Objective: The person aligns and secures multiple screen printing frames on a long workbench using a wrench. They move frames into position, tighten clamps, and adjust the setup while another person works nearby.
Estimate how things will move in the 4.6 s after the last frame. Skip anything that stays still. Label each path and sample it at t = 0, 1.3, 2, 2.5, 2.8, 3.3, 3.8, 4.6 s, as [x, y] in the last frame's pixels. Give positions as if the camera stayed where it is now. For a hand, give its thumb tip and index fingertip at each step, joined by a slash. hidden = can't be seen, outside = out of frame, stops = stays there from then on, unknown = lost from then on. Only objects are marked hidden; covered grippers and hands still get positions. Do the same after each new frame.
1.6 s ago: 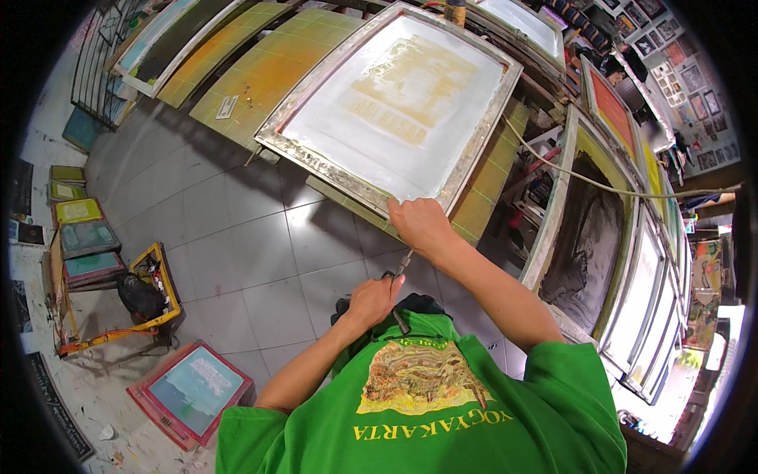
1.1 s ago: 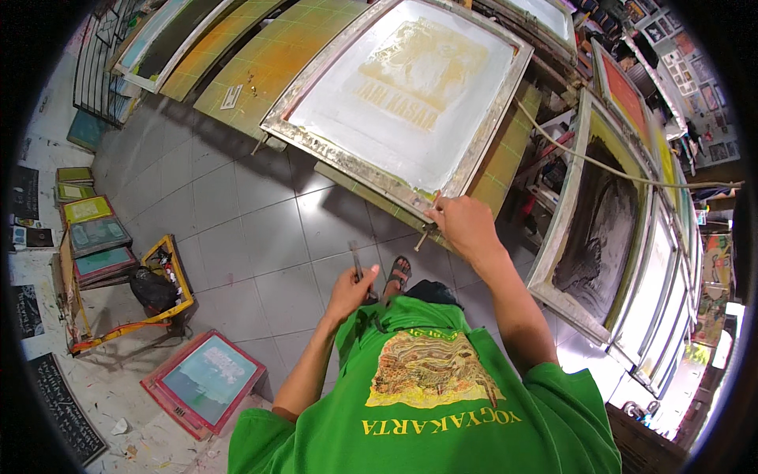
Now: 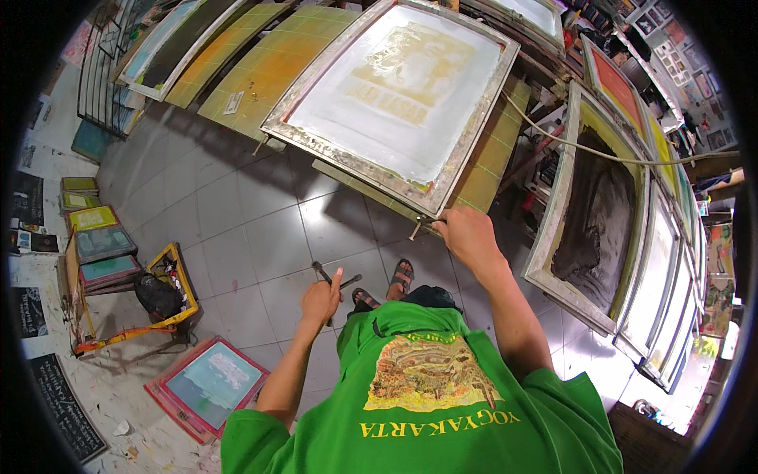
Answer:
Y-shaped socket wrench: [330, 284] [388, 270] [392, 272] [389, 264] [389, 264] [401, 269] [350, 274] [277, 230]
flat metal spanner: [431, 225] [442, 232] [440, 232] [433, 225] [452, 211] [481, 188] [462, 216] [462, 216]
left hand: [345, 278]/[333, 285] [394, 255]/[395, 266] [397, 257]/[393, 267] [403, 250]/[390, 264] [406, 250]/[393, 265] [401, 252]/[398, 267] [346, 255]/[358, 266] [275, 214]/[282, 224]
right hand: [436, 227]/[445, 223] [448, 237]/[452, 233] [449, 239]/[456, 239] [442, 235]/[446, 233] [405, 208]/[408, 208] [485, 194]/[484, 201] [418, 240]/[415, 245] [415, 229]/[404, 234]

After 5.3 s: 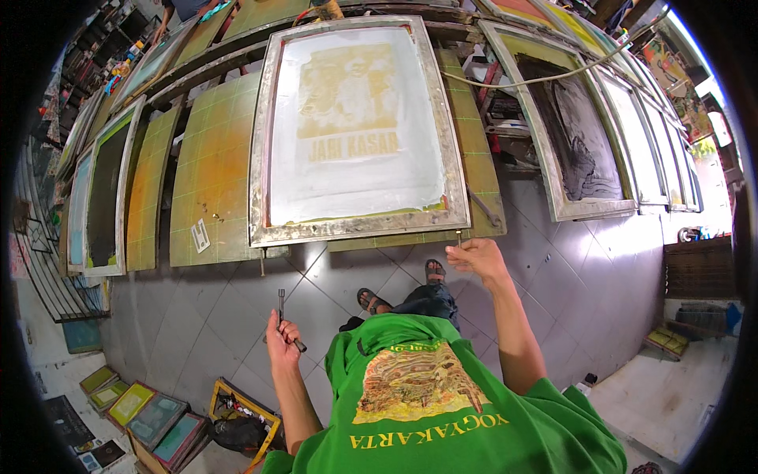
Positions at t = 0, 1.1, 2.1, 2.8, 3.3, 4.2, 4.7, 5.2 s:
Y-shaped socket wrench: [282, 325] [279, 324] [289, 326] [297, 326] [301, 328] [297, 369] [277, 312] [274, 310]
long metal bolt: [458, 241] [460, 242] [461, 241] [461, 238] [368, 237] [214, 237] stops
left hand: [270, 310]/[278, 328] [268, 308]/[275, 326] [280, 310]/[286, 325] [290, 312]/[293, 324] [292, 314]/[296, 326] [285, 357]/[295, 366] [269, 295]/[278, 299] [265, 288]/[273, 301]
right hand: [451, 246]/[451, 252] [454, 244]/[453, 248] [455, 243]/[458, 246] [457, 241]/[453, 249] [372, 292]/[374, 289] [311, 257]/[312, 249] [483, 216]/[495, 203] [489, 217]/[496, 207]

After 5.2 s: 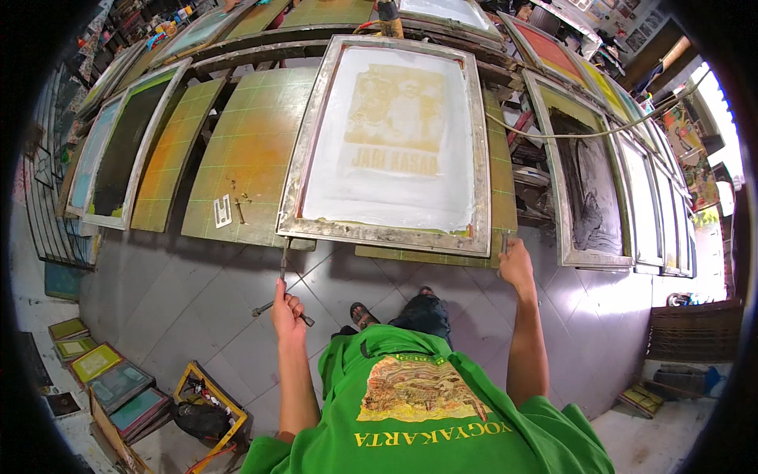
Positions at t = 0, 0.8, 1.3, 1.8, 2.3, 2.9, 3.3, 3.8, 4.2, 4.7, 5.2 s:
Y-shaped socket wrench: [282, 301] [283, 301] [288, 298] [287, 297] [291, 295] [311, 314] [290, 298] [292, 298] [301, 292] [296, 290] [299, 286]
flat metal spanner: [505, 243] [304, 242] [303, 241] hidden hidden [492, 164] hidden hidden hidden hidden hidden
long metal bolt: [285, 250] [285, 250] [285, 250] [285, 250] [285, 250] [299, 259] [294, 256] [293, 256] [297, 248] stops
left hand: [277, 277]/[282, 292] [279, 282]/[285, 297] [286, 281]/[291, 297] [286, 279]/[295, 293] [291, 277]/[299, 289] [301, 292]/[310, 297] [299, 294]/[293, 305] [300, 293]/[292, 297] [302, 288]/[313, 298] [297, 295]/[302, 303] [305, 296]/[301, 298]
right hand: [501, 252]/[509, 244] [335, 260]/[329, 249] [327, 249]/[322, 242] [302, 241]/[298, 237] [278, 228]/[277, 226] [485, 175]/[485, 174] [495, 225]/[496, 218] [390, 258]/[396, 262] [303, 272]/[295, 279] [290, 275]/[294, 285] [289, 274]/[302, 286]

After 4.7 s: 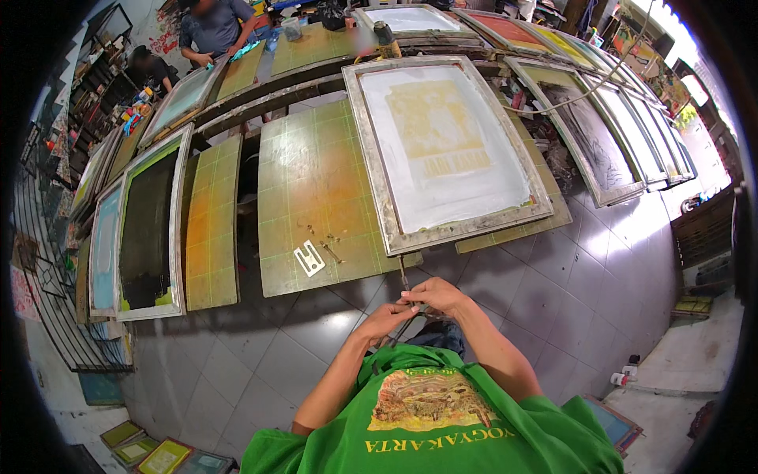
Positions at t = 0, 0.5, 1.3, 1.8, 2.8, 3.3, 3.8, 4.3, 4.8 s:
Y-shaped socket wrench: [410, 307] [407, 304] [405, 315] [391, 314] [336, 337] [340, 334] [340, 331] [349, 332] [306, 342]
long metal bolt: [402, 267] [401, 268] [399, 264] [396, 264] [396, 264] [397, 268] [403, 270] [364, 328] hidden
left hand: [415, 310]/[415, 318] [417, 311]/[409, 315] [403, 305]/[417, 314] [402, 306]/[391, 317] [335, 316]/[339, 338] [342, 314]/[344, 338] [345, 312]/[345, 334] [363, 313]/[362, 317] [317, 322]/[320, 328]
right hand: [403, 295]/[405, 304] [398, 295]/[408, 303] [396, 268]/[388, 277] [396, 271]/[389, 278] [390, 273]/[386, 281] [386, 276]/[388, 285] [392, 282]/[395, 287] [359, 333]/[366, 339] [349, 294]/[352, 283]

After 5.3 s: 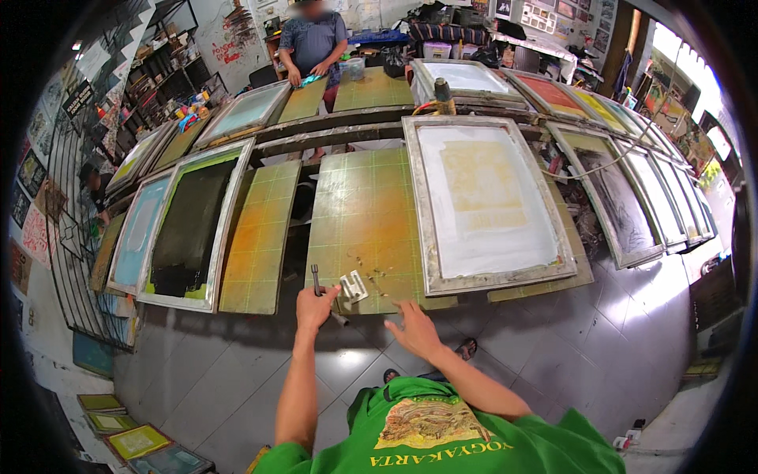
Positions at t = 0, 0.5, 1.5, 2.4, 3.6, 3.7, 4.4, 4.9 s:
white screen printing frame with JARI KASAR design: [488, 199] [488, 199] [484, 196] [344, 195] [127, 289] [120, 298] [91, 276] [101, 243]
Y-shaped socket wrench: [322, 299] [348, 278] [414, 282] [307, 412] [154, 412] [151, 411] [93, 363] [75, 312]
left hand: [338, 288]/[329, 299] [362, 278]/[359, 280] [426, 285]/[424, 281] [307, 403]/[285, 372] [145, 396]/[144, 393] [144, 400]/[142, 399] [87, 352]/[91, 351] [68, 303]/[73, 299]
right hand: [390, 324]/[399, 304] [537, 304]/[541, 301] [561, 239]/[564, 232] [495, 251]/[495, 240] [164, 261]/[172, 263] [147, 270]/[155, 269] [99, 267]/[105, 261] [110, 258]/[113, 262]

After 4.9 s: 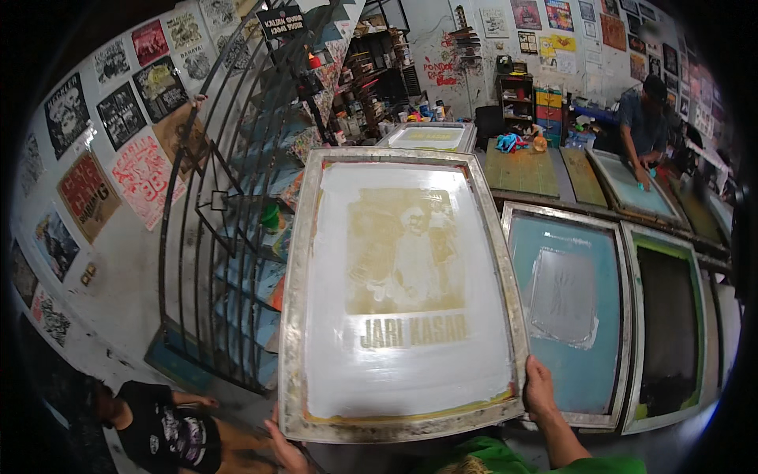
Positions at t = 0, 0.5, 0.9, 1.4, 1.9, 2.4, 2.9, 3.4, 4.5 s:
white screen printing frame with JARI KASAR design: [403, 284] [412, 175] [449, 129] [429, 150] [419, 146] [419, 146] [419, 146] [419, 146] hidden
Y-shaped socket wrench: [296, 448] hidden hidden hidden hidden hidden hidden [572, 458] hidden
left hand: [264, 419]/[279, 402] [210, 381]/[227, 379] [272, 416]/[271, 415] [290, 399]/[283, 393] [310, 362]/[307, 358] [400, 398]/[403, 394] [481, 434]/[473, 429] [579, 465]/[568, 463] unknown
right hand: [534, 356]/[518, 360] [480, 223]/[470, 234] [489, 149]/[485, 158] [471, 146]/[474, 157] [452, 182]/[459, 178] [439, 433]/[444, 431] outside unknown

